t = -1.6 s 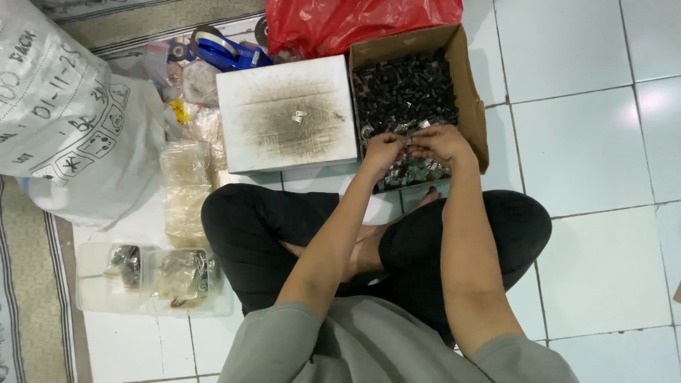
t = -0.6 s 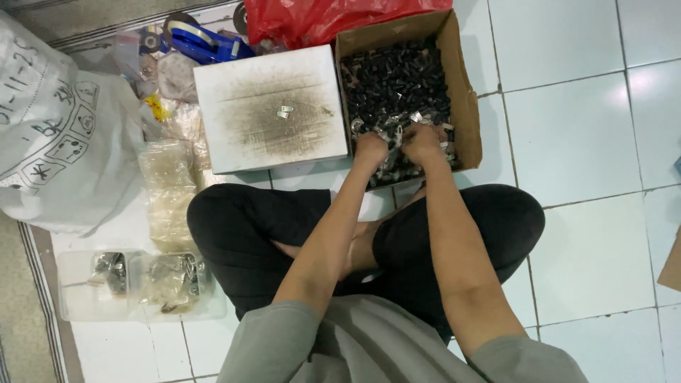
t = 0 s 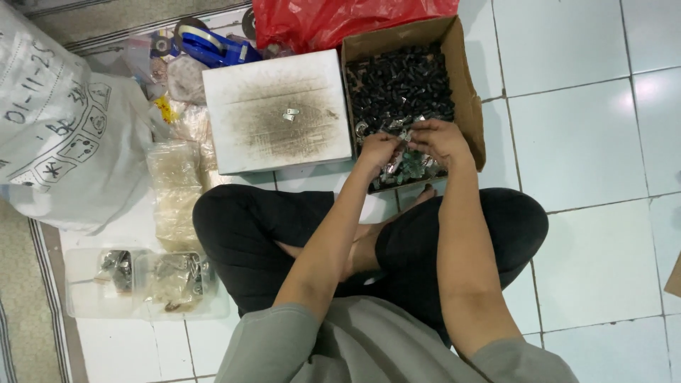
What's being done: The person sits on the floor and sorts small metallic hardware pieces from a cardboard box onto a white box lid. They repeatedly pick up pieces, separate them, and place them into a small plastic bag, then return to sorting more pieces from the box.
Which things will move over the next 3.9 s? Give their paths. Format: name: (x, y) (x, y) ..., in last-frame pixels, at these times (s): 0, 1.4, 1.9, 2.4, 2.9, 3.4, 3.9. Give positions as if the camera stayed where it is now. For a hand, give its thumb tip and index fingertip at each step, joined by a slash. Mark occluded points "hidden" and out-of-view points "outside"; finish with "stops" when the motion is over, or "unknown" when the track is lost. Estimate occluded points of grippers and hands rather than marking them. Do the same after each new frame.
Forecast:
bunch of small silver metal pieces: (401, 143) (385, 133) (396, 140) (393, 142) (376, 120) (376, 125) (378, 126)
left hand: (399, 142)/(400, 144) (382, 115)/(393, 123) (395, 135)/(397, 139) (396, 123)/(400, 131) (374, 105)/(385, 106) (373, 108)/(385, 110) (374, 110)/(387, 114)
right hand: (409, 133)/(412, 125) (407, 156)/(406, 144) (408, 147)/(416, 137) (408, 124)/(404, 117) (386, 161)/(386, 141) (393, 148)/(389, 141) (400, 140)/(400, 137)

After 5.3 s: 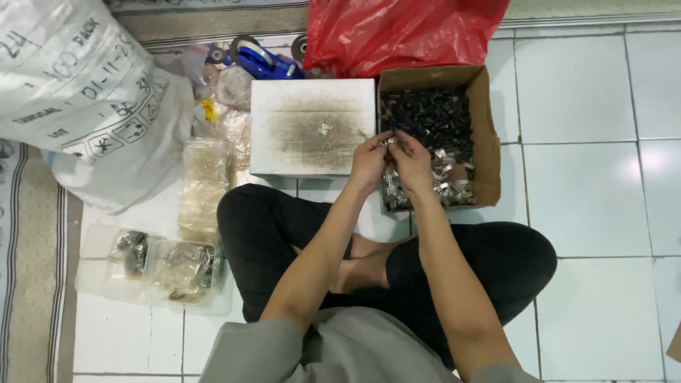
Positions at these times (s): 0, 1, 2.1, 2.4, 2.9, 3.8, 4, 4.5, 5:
bunch of small silver metal pieces: (389, 141) (326, 127) stops
bunch of small silver metal pieces: hidden hidden hidden (431, 155) (411, 153) (424, 143) (411, 143) (404, 141) (407, 147)
left hand: (391, 143)/(390, 137) (312, 131)/(319, 113) (359, 140)/(366, 128) (430, 160)/(436, 135) (412, 157)/(418, 155) (428, 144)/(427, 144) (413, 139)/(416, 140) (401, 136)/(408, 143) (409, 140)/(410, 146)
right hand: (390, 143)/(397, 132) (335, 128)/(328, 116) (450, 168)/(449, 163) (442, 152)/(445, 147) (439, 157)/(445, 148) (428, 151)/(427, 145) (438, 149)/(433, 139) (404, 171)/(400, 157) (417, 169)/(418, 164)

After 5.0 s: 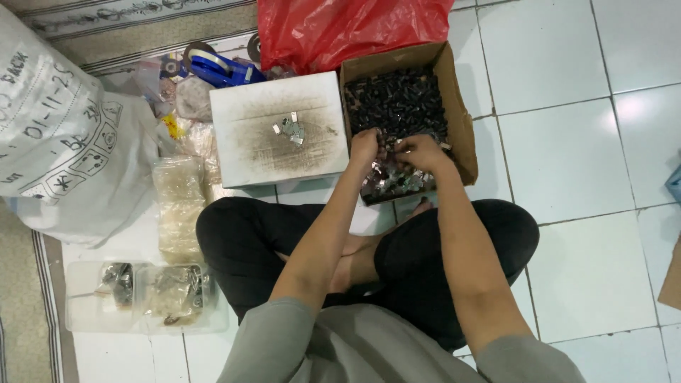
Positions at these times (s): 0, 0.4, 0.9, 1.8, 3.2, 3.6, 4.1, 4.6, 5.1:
bunch of small silver metal pieces: (381, 138) (390, 151) (392, 148) (378, 141) (393, 150) (394, 148) (391, 143) (324, 128) (298, 132)
left hand: (381, 131)/(385, 136) (392, 138)/(389, 143) (391, 136)/(390, 142) (372, 126)/(377, 137) (396, 142)/(398, 141) (395, 137)/(394, 134) (389, 128)/(395, 133) (315, 126)/(316, 123) (272, 130)/(268, 118)
right hand: (394, 160)/(395, 154) (398, 151)/(396, 142) (403, 146)/(403, 135) (390, 169)/(388, 163) (399, 147)/(400, 147) (396, 143)/(398, 140) (404, 135)/(405, 133) (326, 125)/(327, 122) (309, 126)/(306, 120)

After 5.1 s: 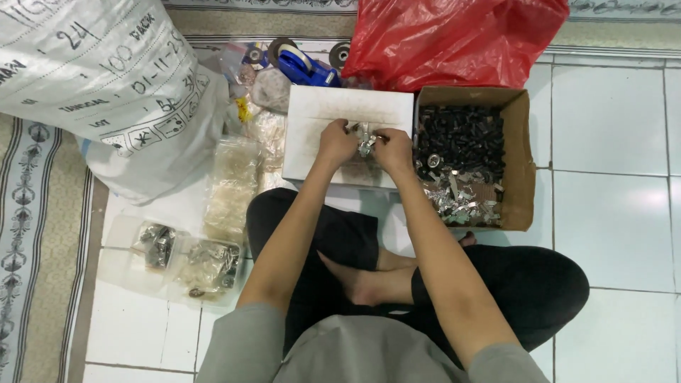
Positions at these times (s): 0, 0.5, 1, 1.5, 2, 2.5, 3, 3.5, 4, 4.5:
bunch of small silver metal pieces: hidden hidden hidden hidden hidden hidden hidden (457, 191) (460, 187) (441, 185)
left hand: (350, 134)/(345, 122) (344, 139)/(353, 126) (353, 133)/(354, 129) (356, 130)/(357, 128) (306, 116)/(307, 115) (372, 132)/(365, 119) (456, 177)/(458, 170) (460, 186)/(462, 183) (457, 174)/(462, 181) (443, 166)/(448, 177)
right hand: (379, 138)/(377, 132) (371, 137)/(372, 131) (367, 143)/(364, 132) (370, 146)/(365, 133) (406, 148)/(406, 135) (476, 208)/(486, 198) (464, 211)/(463, 204) (467, 191)/(466, 191) (471, 183)/(468, 180) (470, 195)/(472, 189)

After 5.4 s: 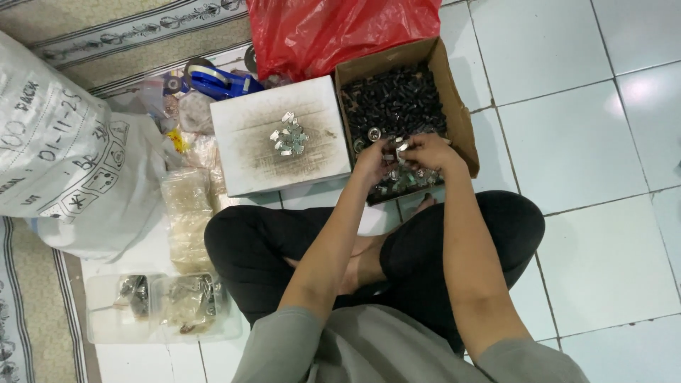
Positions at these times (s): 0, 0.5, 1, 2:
bunch of small silver metal pieces: (395, 150) (396, 151) (394, 153) (373, 139)
left hand: (389, 138)/(393, 147) (393, 143)/(397, 143) (394, 140)/(396, 143) (368, 134)/(374, 137)
right hand: (398, 155)/(405, 153) (411, 146)/(409, 140) (417, 142)/(414, 137) (370, 149)/(372, 140)

